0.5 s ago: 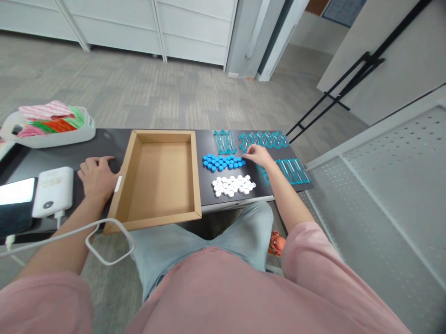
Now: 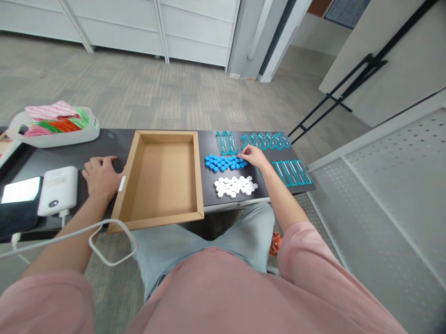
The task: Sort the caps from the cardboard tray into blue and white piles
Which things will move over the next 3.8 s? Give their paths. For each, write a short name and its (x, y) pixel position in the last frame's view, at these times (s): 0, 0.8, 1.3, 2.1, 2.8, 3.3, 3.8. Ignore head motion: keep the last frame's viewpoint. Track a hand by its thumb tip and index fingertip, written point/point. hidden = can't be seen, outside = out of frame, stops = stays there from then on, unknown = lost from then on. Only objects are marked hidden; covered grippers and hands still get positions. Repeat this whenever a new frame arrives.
right hand: (239, 155)/(243, 155) (240, 154)/(242, 154) (239, 156)/(239, 155) (241, 155)/(239, 155) (261, 199)/(259, 198) unknown

